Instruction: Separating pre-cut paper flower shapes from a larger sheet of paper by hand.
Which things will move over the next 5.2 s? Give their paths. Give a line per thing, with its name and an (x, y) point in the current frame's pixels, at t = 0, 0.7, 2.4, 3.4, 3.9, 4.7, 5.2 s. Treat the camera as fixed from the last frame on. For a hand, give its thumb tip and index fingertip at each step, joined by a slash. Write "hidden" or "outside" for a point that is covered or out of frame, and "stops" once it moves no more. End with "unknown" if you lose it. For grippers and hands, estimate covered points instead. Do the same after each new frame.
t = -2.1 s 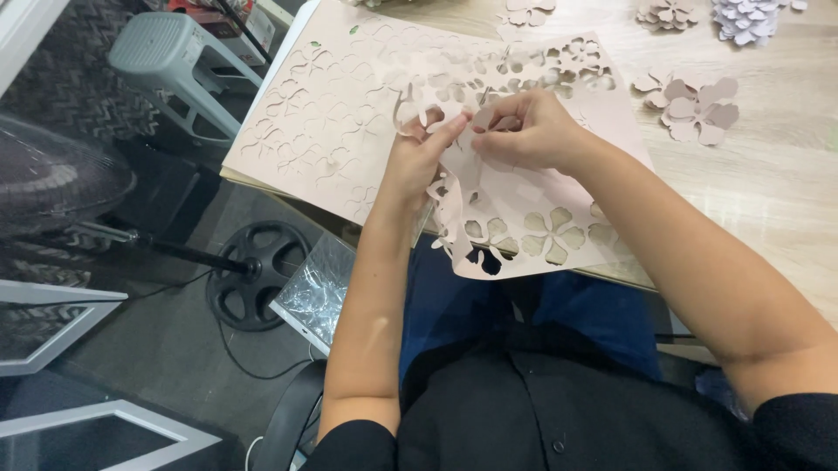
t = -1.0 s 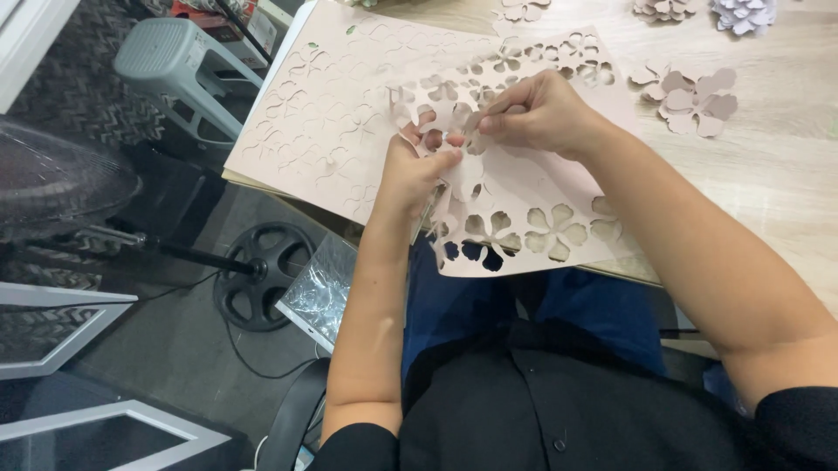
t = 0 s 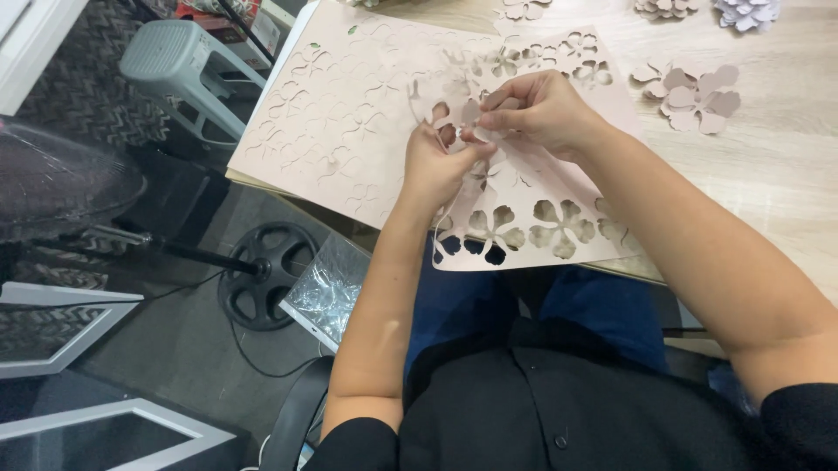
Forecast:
pink paper sheet with flower-shaped holes: (530, 165) (519, 163) (539, 158) (523, 221) (526, 229) (527, 236) (524, 227)
pink paper flower cutout: (474, 126) (479, 116) (701, 108) stops
pink paper flower cutout: hidden hidden hidden (448, 219) (461, 230) stops
left hand: (494, 143)/(477, 117) (475, 139)/(465, 153) (504, 348)/(487, 334) (467, 226)/(450, 230) (478, 229)/(464, 232) (484, 230)/(468, 222) (500, 240)/(462, 197)
right hand: (481, 124)/(483, 112) (486, 126)/(482, 109) (716, 64)/(771, 31) (465, 215)/(468, 208) (474, 212)/(477, 212) (473, 211)/(477, 217) (475, 231)/(485, 222)

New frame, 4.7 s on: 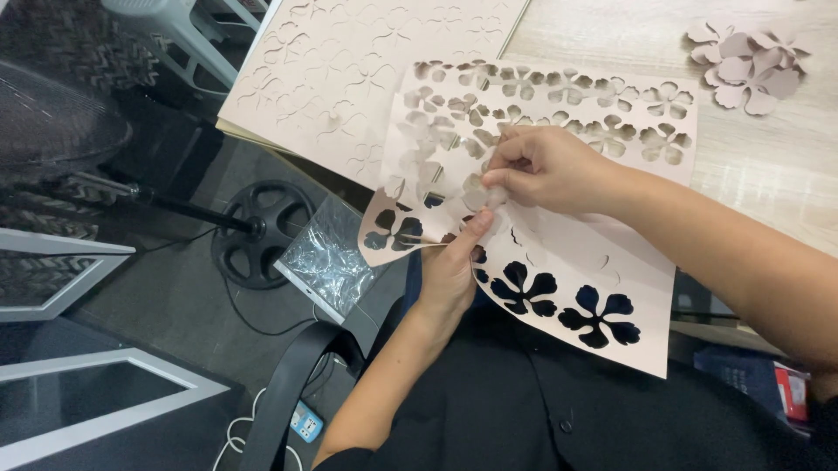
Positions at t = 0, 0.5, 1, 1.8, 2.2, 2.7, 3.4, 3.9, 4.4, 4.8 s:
pink paper sheet with flower-shaped holes: (543, 209) (540, 199) (536, 204) (537, 199) (535, 200) (525, 200) (536, 195) (522, 182) (458, 173) (461, 116)
pink paper flower cutout: (481, 199) (476, 193) (471, 194) (472, 196) (472, 208) (469, 201) (480, 168) (542, 92) (760, 60) (760, 60)
left hand: (496, 199)/(478, 190) (512, 211)/(473, 162) (439, 190)/(429, 168) (464, 177)/(460, 171) (444, 180)/(453, 194) (445, 188)/(440, 179) (496, 193)/(454, 188) (466, 213)/(437, 178) (398, 185)/(390, 162) (330, 94)/(355, 55)
right hand: (484, 178)/(488, 185) (485, 200)/(496, 191) (469, 201)/(479, 203) (472, 210)/(478, 204) (472, 218)/(478, 212) (474, 214)/(469, 203) (474, 194)/(478, 191) (544, 115)/(544, 105) (673, 8)/(703, 5) (562, 100)/(565, 72)

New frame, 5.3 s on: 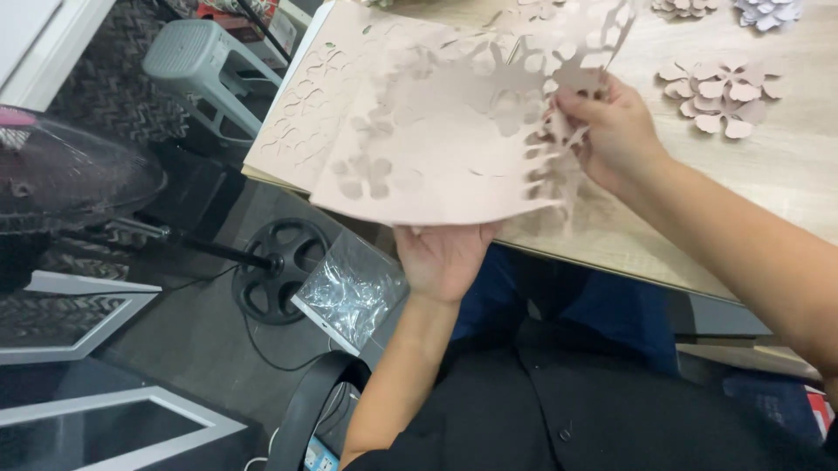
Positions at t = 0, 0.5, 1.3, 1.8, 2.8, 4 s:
pink paper sheet with flower-shaped holes: (478, 111) (489, 120) (484, 168) (475, 167) (479, 159) (494, 156)
pink paper flower cutout: hidden hidden (453, 226) (457, 229) (462, 219) (480, 216)
left hand: (394, 210)/(447, 160) (446, 191)/(427, 182) (446, 228)/(435, 222) (450, 229)/(440, 217) (468, 225)/(451, 206) (462, 224)/(459, 202)
right hand: (560, 99)/(562, 86) (586, 142)/(586, 151) (477, 233)/(468, 225) (478, 231)/(475, 230) (470, 201)/(465, 211) (475, 232)/(463, 199)

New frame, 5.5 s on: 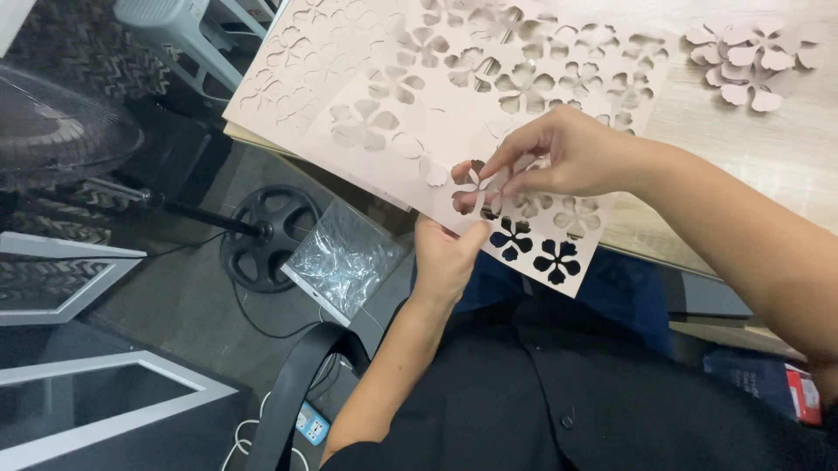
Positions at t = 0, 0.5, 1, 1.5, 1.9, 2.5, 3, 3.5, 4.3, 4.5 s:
pink paper sheet with flower-shaped holes: (498, 115) (494, 107) (504, 108) (494, 135) (474, 140) (514, 163) (495, 160) (497, 158) (496, 157) (490, 153)
pink paper flower cutout: (491, 181) (500, 167) (536, 119) (755, 51) stops
pink paper flower cutout: hidden hidden hidden hidden hidden (489, 201) (481, 186) (485, 188) (487, 181) (489, 180)
left hand: (495, 223)/(469, 164) (503, 203)/(460, 168) (490, 205)/(456, 161) (440, 205)/(431, 197) (447, 214)/(420, 237) (490, 200)/(460, 206) (471, 183)/(463, 175) (478, 192)/(470, 191) (508, 201)/(486, 186) (517, 204)/(487, 168)
right hand: (507, 199)/(486, 181) (493, 186)/(482, 157) (523, 130)/(511, 101) (737, 16)/(770, 34) (496, 165)/(490, 151) (494, 190)/(493, 157) (512, 187)/(510, 168) (509, 183)/(513, 170) (525, 173)/(510, 181) (524, 180)/(501, 185)

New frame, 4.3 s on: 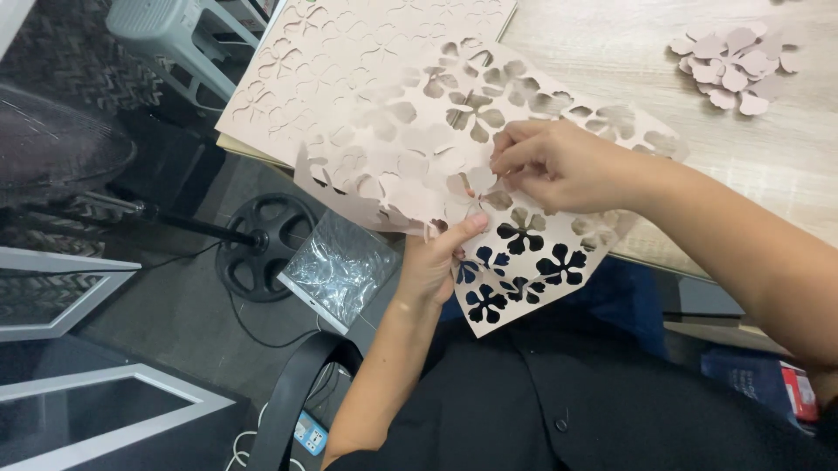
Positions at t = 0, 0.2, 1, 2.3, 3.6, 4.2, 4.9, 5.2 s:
pink paper sheet with flower-shaped holes: (484, 164) (479, 160) (478, 156) (491, 159) (495, 157) (502, 156) stops
pink paper flower cutout: (477, 187) (479, 186) (484, 191) (494, 183) (496, 182) (491, 175) (485, 180) (495, 177)
left hand: (498, 207)/(476, 192) (506, 210)/(476, 174) (504, 223)/(478, 176) (475, 199)/(458, 163) (520, 208)/(500, 168) (524, 212)/(488, 157) (500, 188)/(469, 185) (502, 191)/(470, 187)
right hand: (514, 179)/(500, 186) (513, 185)/(491, 191) (483, 219)/(486, 192) (481, 205)/(491, 199) (498, 215)/(485, 185) (491, 197)/(487, 176) (504, 208)/(480, 164) (508, 207)/(475, 150)

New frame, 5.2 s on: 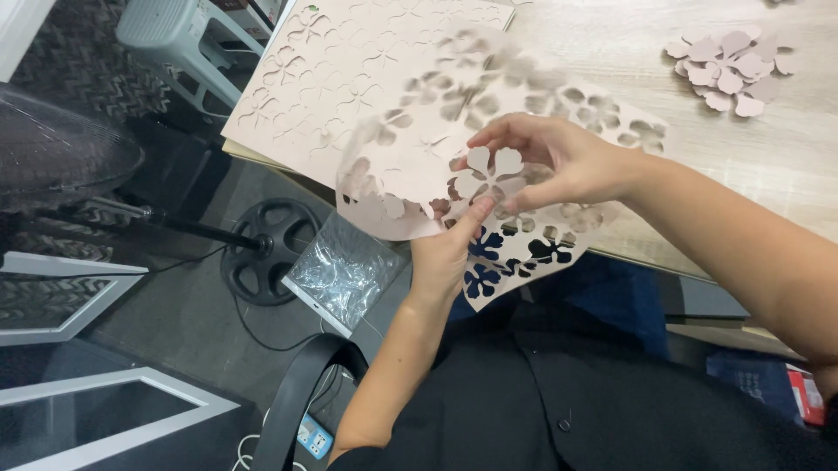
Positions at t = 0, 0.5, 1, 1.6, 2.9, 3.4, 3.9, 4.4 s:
pink paper sheet with flower-shaped holes: (498, 154) (510, 176) (505, 174) (513, 180) stops
pink paper flower cutout: (490, 179) (733, 21) (703, 65) stops
left hand: (498, 193)/(467, 189) (499, 278)/(487, 211) (415, 232)/(398, 218) (433, 224)/(406, 208) (422, 224)/(409, 212) (433, 212)/(413, 204) (414, 212)/(423, 196) (420, 203)/(409, 197)
right hand: (504, 209)/(472, 153) (706, 16)/(694, 32) (462, 217)/(449, 207) (453, 226)/(450, 223) (454, 218)/(451, 215) (456, 218)/(448, 216) (436, 217)/(443, 216) (446, 220)/(450, 224)

